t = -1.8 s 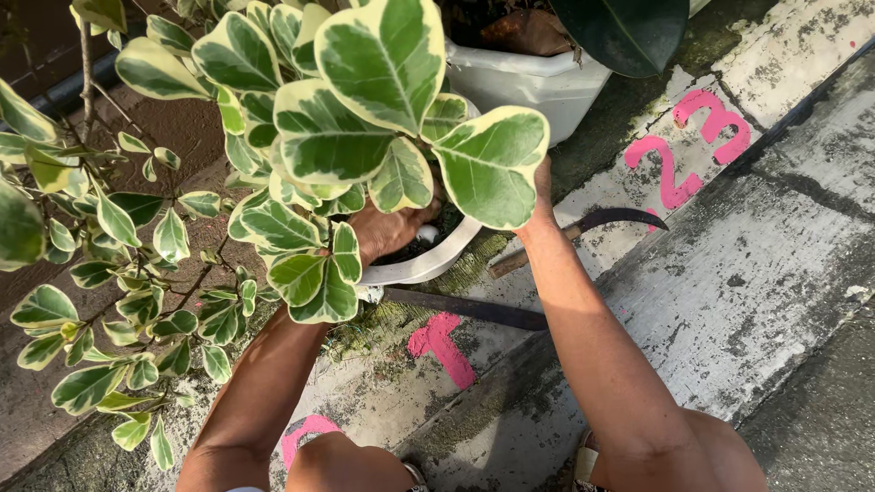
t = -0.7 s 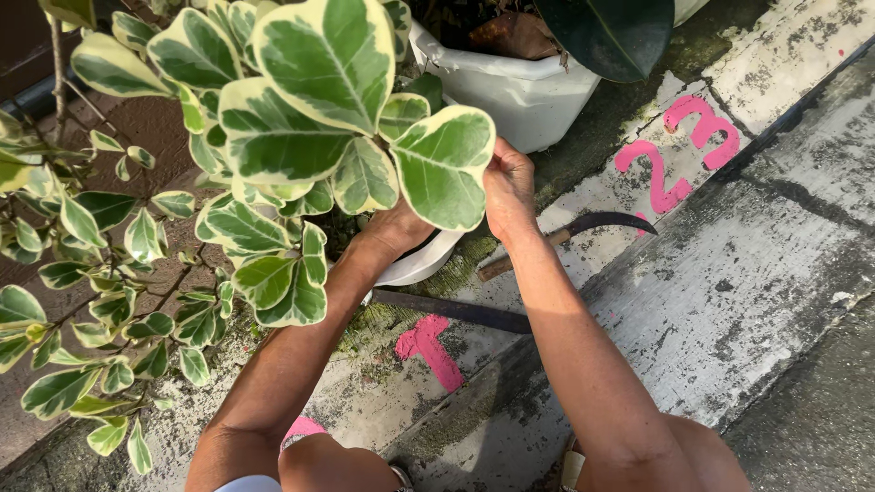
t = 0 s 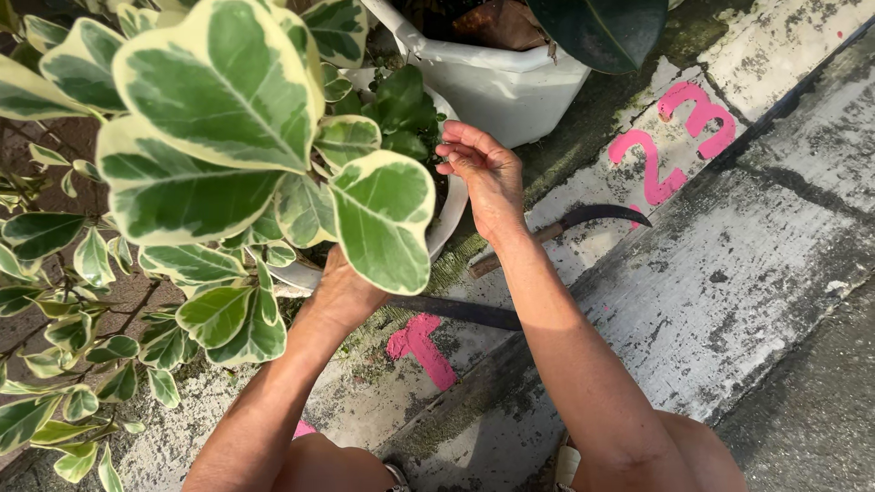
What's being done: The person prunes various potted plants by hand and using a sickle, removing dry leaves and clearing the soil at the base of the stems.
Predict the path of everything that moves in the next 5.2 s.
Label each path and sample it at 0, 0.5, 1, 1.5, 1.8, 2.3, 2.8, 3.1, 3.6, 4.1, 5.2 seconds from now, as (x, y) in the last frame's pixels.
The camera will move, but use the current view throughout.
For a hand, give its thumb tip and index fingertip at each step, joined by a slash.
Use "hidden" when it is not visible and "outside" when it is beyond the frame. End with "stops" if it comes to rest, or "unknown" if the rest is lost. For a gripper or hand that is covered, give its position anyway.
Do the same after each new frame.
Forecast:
broad-leaved green weed: (402, 109) (402, 109) (402, 109) hidden hidden hidden hidden hidden hidden hidden (374, 172)
clump of small weeds: hidden hidden (344, 212) (414, 190) (380, 245) (277, 322) hidden hidden hidden hidden hidden
left hand: (401, 267)/(399, 250) (399, 213)/(405, 182) (448, 143)/(443, 111) (416, 187)/(409, 148) (374, 259)/(366, 219) (261, 309)/(244, 298) (305, 268)/(305, 263) (363, 178)/(360, 161) (375, 145)/(370, 132) (376, 142)/(371, 130) (371, 171)/(365, 163)
right hand: (453, 156)/(450, 127) (473, 147)/(476, 118) (464, 151)/(464, 116) (472, 138)/(468, 121) (456, 143)/(471, 117) (387, 193)/(370, 173) (400, 202)/(384, 198) (405, 205)/(392, 196) (433, 160)/(421, 132) (436, 171)/(425, 152) (444, 155)/(426, 115)

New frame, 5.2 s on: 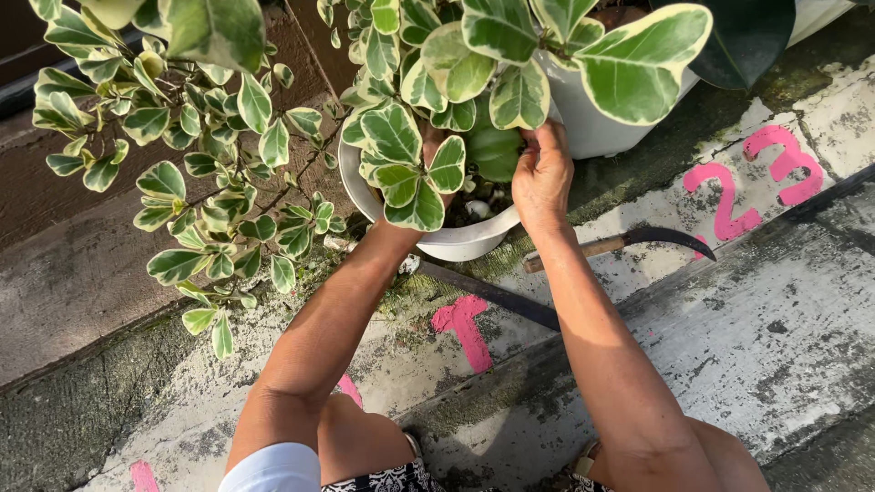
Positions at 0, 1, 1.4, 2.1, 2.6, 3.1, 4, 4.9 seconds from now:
broad-leaved green weed: (492, 148) (439, 187) (468, 173) (505, 75) (509, 37) (495, 67) (523, 78) (293, 257)
left hand: (458, 159)/(454, 150) (400, 212)/(395, 208) (425, 202)/(417, 183) (435, 107)/(436, 79) (425, 108)/(430, 77) (433, 135)/(445, 105) (446, 115)/(444, 84) (275, 274)/(264, 267)
right hand: (531, 156)/(525, 115) (481, 190)/(470, 158) (477, 192)/(468, 156) (492, 161)/(487, 129) (513, 149)/(515, 108) (527, 146)/(523, 103) (522, 152)/(512, 113) (514, 140)/(492, 100)

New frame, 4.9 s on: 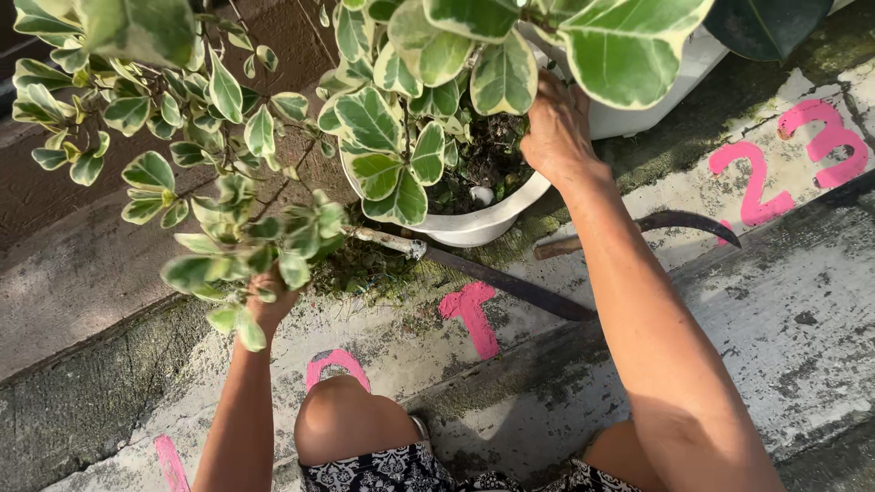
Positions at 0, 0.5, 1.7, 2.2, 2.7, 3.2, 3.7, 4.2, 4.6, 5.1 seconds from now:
broad-leaved green weed: (314, 243) (305, 298) stops
tuft of weeds with roots: hidden hidden hidden hidden hidden (523, 140) (550, 133) (540, 124) (483, 110) (340, 220)
left hand: (297, 259)/(287, 252) (459, 162)/(466, 138) (498, 81)/(481, 47) (485, 90)/(472, 54) (489, 75)/(480, 37) (507, 99)/(510, 63) (552, 156)/(542, 134) (528, 160)/(531, 142) (460, 120)/(464, 95) (332, 212)/(329, 213)
right hand: (542, 128)/(521, 85) (559, 111)/(567, 94) (539, 125)/(538, 113) (530, 135)/(537, 112) (554, 130)/(545, 118) (573, 121)/(559, 97) (579, 125)/(561, 100) (572, 132)/(549, 103) (544, 133)/(523, 110) (529, 154)/(517, 124)

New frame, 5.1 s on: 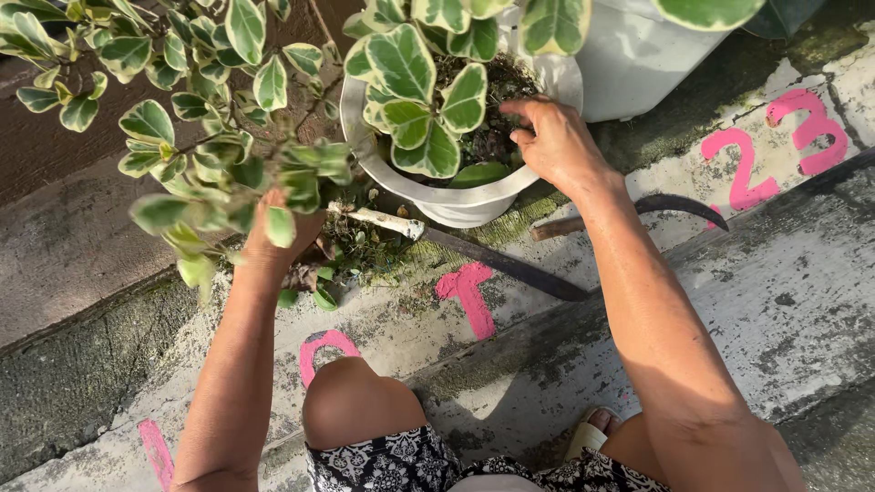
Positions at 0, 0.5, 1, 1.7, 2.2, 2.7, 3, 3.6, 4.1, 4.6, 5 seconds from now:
tuft of weeds with roots: (325, 205) hidden hidden hidden hidden hidden hidden hidden hidden (314, 219) (314, 219)
left hand: (317, 197)/(314, 199) (447, 172)/(448, 169) (417, 148)/(426, 145) (406, 178)/(414, 160) (428, 141)/(428, 142) (321, 167)/(322, 170) (393, 122)/(393, 122) (409, 113)/(408, 109) (459, 137)/(462, 130) (385, 138)/(386, 129) (415, 103)/(413, 86)
right hand: (518, 138)/(506, 107) (515, 128)/(516, 118) (611, 71)/(585, 78) (432, 203)/(411, 191) (490, 152)/(498, 146) (509, 143)/(511, 129) (503, 147)/(501, 119) (508, 152)/(506, 136) (503, 168)/(507, 119) (504, 160)/(503, 143) (492, 158)/(494, 148)

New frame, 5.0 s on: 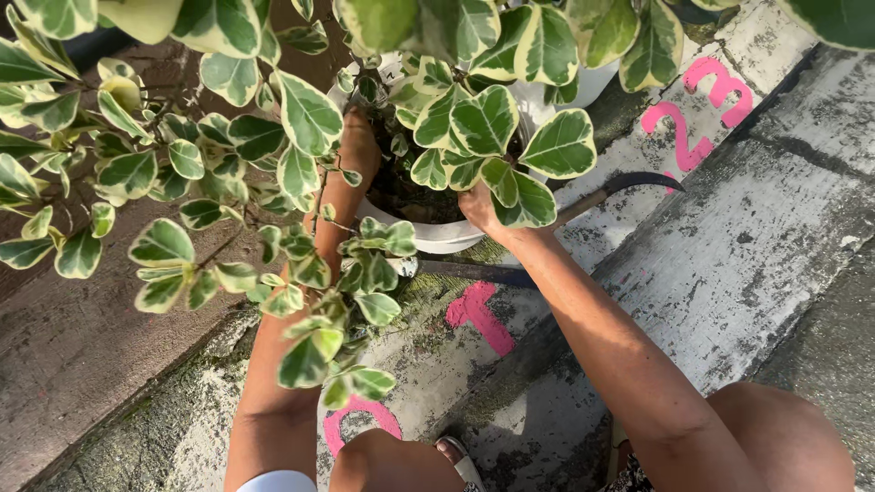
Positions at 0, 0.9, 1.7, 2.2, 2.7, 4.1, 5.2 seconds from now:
broad dry brown leaf: hidden hidden hidden (566, 16) (538, 59) (502, 43) (560, 103)
left hand: (363, 140)/(356, 123) (314, 220)/(302, 207) (445, 199)/(448, 187) (537, 55)/(542, 16) (518, 71)/(499, 28) (487, 33)/(486, 22) (532, 88)/(551, 78)
right hand: (470, 179)/(469, 169) (472, 154)/(466, 143) (482, 137)/(480, 115) (591, 71)/(579, 41) (589, 84)/(574, 53) (565, 48)/(560, 26) (570, 42)/(570, 16)

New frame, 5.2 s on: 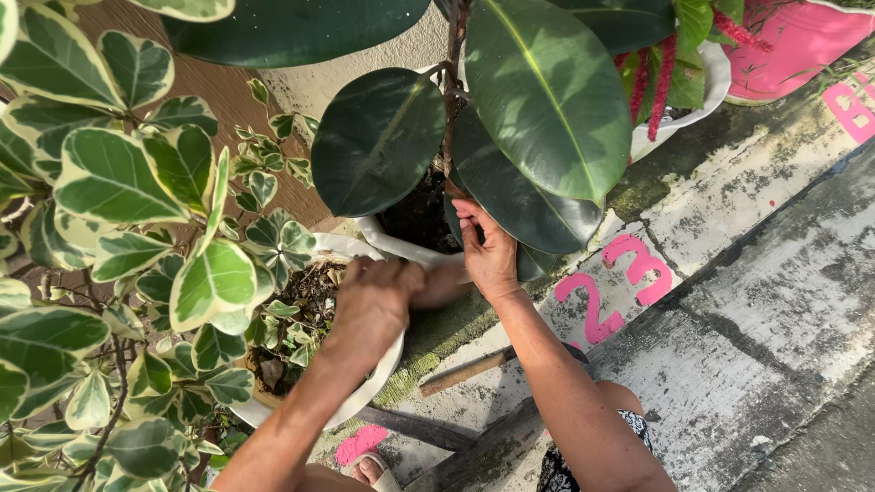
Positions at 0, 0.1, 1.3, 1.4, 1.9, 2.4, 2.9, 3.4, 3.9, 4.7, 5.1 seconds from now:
broad dry brown leaf: (440, 284) (464, 327) (496, 344) stops
narrow curled dry leaf: hidden hidden hidden (422, 184) (448, 290) (443, 304) stops
left hand: (393, 287)/(412, 280) (412, 321)/(437, 305) (405, 194)/(407, 185) (405, 221)/(409, 210) (427, 320)/(428, 295) (403, 187)/(396, 164) (403, 185)/(388, 161) (418, 306)/(430, 278) (324, 294)/(319, 284) (466, 223)/(469, 202) (436, 204)/(436, 186)
right hand: (459, 220)/(456, 200) (458, 219)/(455, 200) (464, 213)/(458, 199) (463, 213)/(458, 196) (459, 215)/(456, 196) (458, 217)/(452, 202) (457, 217)/(450, 203) (444, 222)/(437, 207) (444, 221)/(434, 208) (556, 218)/(555, 203) (561, 105)/(546, 82)

